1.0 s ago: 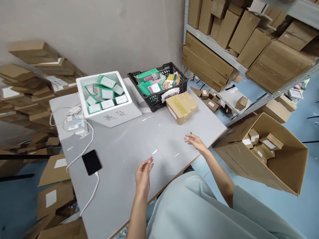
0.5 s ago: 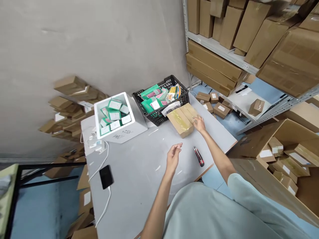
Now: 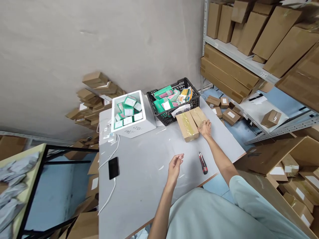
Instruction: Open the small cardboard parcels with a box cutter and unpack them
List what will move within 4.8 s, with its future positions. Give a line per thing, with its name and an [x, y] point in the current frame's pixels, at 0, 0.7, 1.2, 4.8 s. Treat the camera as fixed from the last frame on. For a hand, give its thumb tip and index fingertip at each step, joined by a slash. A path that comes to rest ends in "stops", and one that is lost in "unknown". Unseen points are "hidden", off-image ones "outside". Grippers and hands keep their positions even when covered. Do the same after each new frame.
small cardboard parcel with yellow tape and white label: [187, 126] [187, 127] [172, 141] [154, 179]
left hand: [181, 155]/[183, 157] [170, 162]/[174, 160] [139, 185]/[146, 181] [136, 185]/[144, 184]
right hand: [199, 128]/[203, 123] [183, 137]/[191, 125] [176, 155]/[181, 140] [165, 167]/[167, 165]

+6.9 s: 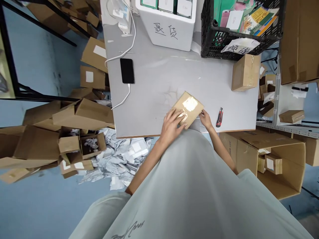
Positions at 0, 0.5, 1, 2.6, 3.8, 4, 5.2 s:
small cardboard parcel with yellow tape and white label: [187, 110] [183, 113] [182, 111] [191, 109] [160, 111] [160, 113] [179, 114]
small cardboard parcel with clear tape: [246, 72] [246, 72] [246, 72] [222, 69] stops
red and black box cutter: [219, 118] [219, 118] [219, 118] hidden [191, 112] [184, 114] [173, 123]
left hand: [188, 123]/[187, 117] [179, 119]/[165, 108] [178, 111]/[164, 99] [206, 105]/[205, 95] [137, 114]/[138, 109] [139, 114]/[142, 110] [166, 122]/[167, 113]
right hand: [197, 109]/[197, 108] [196, 112]/[195, 109] [201, 109]/[201, 106] [214, 83]/[227, 79] [187, 112]/[189, 110] [183, 113]/[185, 112] [176, 124]/[174, 117]

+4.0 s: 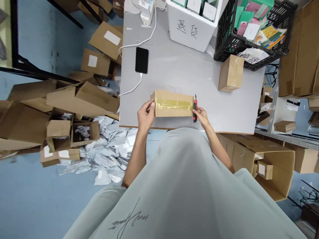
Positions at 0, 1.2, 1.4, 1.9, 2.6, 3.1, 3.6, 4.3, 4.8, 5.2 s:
small cardboard parcel with yellow tape and white label: [173, 104] [189, 109] [189, 109] [189, 109] [189, 110] [189, 111] [194, 111] [208, 108] [207, 106] [205, 107]
red and black box cutter: [195, 109] [184, 115] [183, 115] [180, 113] [214, 113] [226, 116] [223, 124] [231, 118] [214, 117] [203, 117]
left hand: [155, 102]/[155, 99] [176, 114]/[177, 107] [176, 114]/[178, 107] [177, 113]/[177, 108] [176, 113]/[176, 107] [178, 113]/[176, 106] [203, 124]/[208, 102] [203, 125]/[195, 96] [197, 102]/[193, 97] [195, 104]/[192, 100]
right hand: [193, 108]/[194, 108] [187, 117]/[185, 111] [186, 117]/[183, 110] [188, 116]/[182, 110] [218, 116]/[212, 112] [225, 119]/[222, 114] [220, 126]/[217, 122] [225, 120]/[219, 119] [209, 120]/[210, 111] [200, 122]/[200, 112]

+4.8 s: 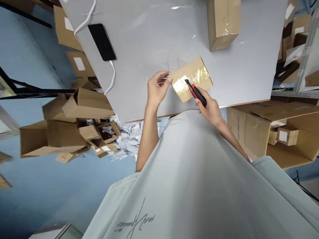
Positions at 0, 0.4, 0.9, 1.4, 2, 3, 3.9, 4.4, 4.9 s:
small cardboard parcel with yellow tape and white label: [191, 80] [188, 82] [186, 82] [191, 81] [192, 83] [189, 77] [191, 77] [192, 77] [184, 85]
red and black box cutter: [197, 94] [184, 97] [178, 97] [179, 95] [188, 108] [212, 82] [217, 91] [232, 91] [200, 93]
left hand: [172, 77]/[170, 72] [172, 81]/[170, 77] [169, 83]/[168, 78] [174, 80]/[174, 75] [175, 80]/[175, 78] [209, 89]/[208, 77] [206, 85]/[207, 77] [214, 91]/[209, 59] [177, 106]/[160, 78]
right hand: [195, 99]/[196, 86] [185, 103]/[183, 90] [179, 103]/[176, 90] [182, 107]/[183, 90] [193, 121]/[191, 106] [211, 88]/[214, 75] [218, 102]/[220, 87] [230, 96]/[235, 85] [201, 98]/[199, 89]

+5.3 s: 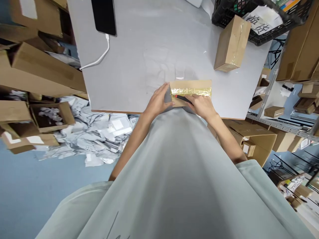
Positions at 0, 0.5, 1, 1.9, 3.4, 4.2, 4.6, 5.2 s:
small cardboard parcel with yellow tape and white label: [190, 92] [190, 93] [190, 94] [190, 94] [191, 95] [209, 92] [200, 90] [199, 89]
red and black box cutter: [183, 99] [185, 104] [183, 101] [182, 100] [238, 99] [225, 104] [204, 103] [191, 100]
left hand: [178, 103]/[171, 83] [179, 105]/[174, 86] [178, 104]/[175, 86] [180, 102]/[173, 86] [178, 104]/[175, 84] [202, 109]/[200, 75] [187, 82]/[183, 76] [184, 82]/[185, 80]
right hand: [186, 102]/[184, 98] [193, 105]/[187, 102] [192, 103]/[184, 98] [192, 101]/[184, 98] [239, 101]/[236, 98] [224, 106]/[218, 106] [203, 105]/[198, 105] [190, 105]/[192, 95]

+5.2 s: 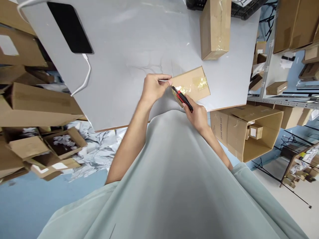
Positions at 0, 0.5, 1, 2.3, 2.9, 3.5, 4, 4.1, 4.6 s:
red and black box cutter: [183, 100] [184, 99] [180, 99] [208, 90] [208, 86] [212, 101] [213, 101] [214, 104] [215, 95]
left hand: [172, 83]/[173, 80] [172, 82]/[173, 78] [172, 82]/[174, 78] [205, 97]/[206, 82] [206, 97]/[207, 82] [207, 100]/[210, 86] [208, 101]/[209, 86] [207, 100]/[209, 86] [194, 97]/[188, 81]
right hand: [184, 105]/[184, 94] [184, 104]/[185, 93] [183, 109]/[186, 97] [210, 95]/[209, 85] [207, 94]/[212, 84] [213, 109]/[215, 100] [214, 108]/[216, 101] [216, 111]/[217, 104] [214, 99]/[215, 97]

